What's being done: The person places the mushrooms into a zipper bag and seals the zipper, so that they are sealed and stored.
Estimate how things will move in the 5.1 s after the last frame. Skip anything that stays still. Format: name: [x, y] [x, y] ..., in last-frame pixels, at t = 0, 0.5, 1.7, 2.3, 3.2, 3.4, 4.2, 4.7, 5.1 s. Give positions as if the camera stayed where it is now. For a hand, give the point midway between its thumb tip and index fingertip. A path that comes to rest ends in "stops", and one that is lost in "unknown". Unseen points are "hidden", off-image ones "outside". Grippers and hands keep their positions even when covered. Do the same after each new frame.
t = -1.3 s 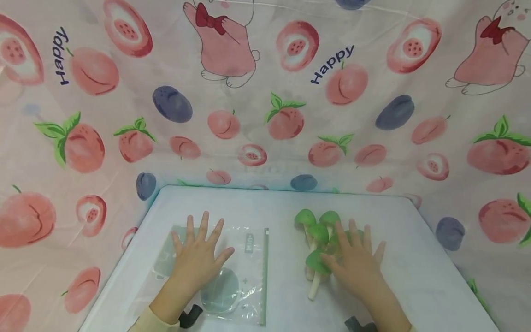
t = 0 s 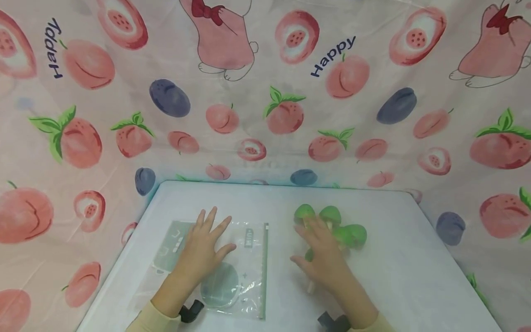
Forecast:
left hand: [235, 231] [238, 239] [254, 258] [253, 265] [250, 260] [250, 258] [248, 253] [246, 252] [244, 252]
right hand: [295, 241] [281, 251] [267, 267] [270, 267] [268, 268] [267, 268] [263, 267] stops

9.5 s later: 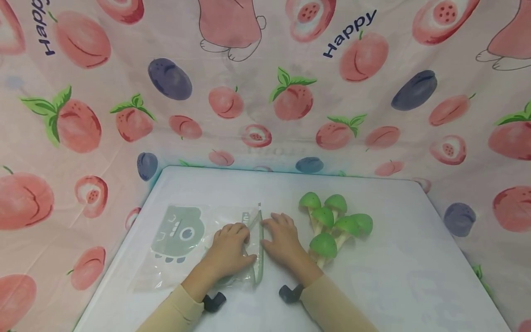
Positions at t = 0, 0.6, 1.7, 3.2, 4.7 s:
left hand: [253, 249] [250, 247] [250, 245] [252, 238] [246, 246]

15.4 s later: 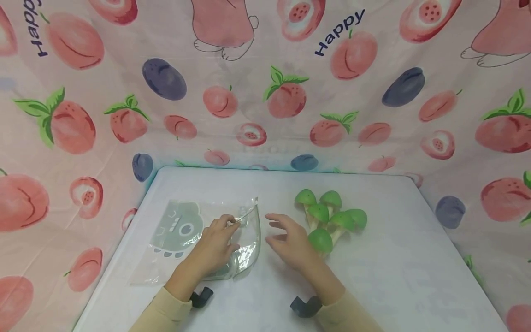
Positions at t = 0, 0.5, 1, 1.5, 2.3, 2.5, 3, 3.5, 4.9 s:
green-capped toy mushroom: [319, 247] [319, 247] [319, 247] [319, 247] [319, 247] [319, 247] [318, 247] [317, 246] [277, 234]
right hand: [268, 226] [281, 227] [298, 228] [320, 229] [331, 237] [330, 237] [325, 237] [324, 235] [286, 225]

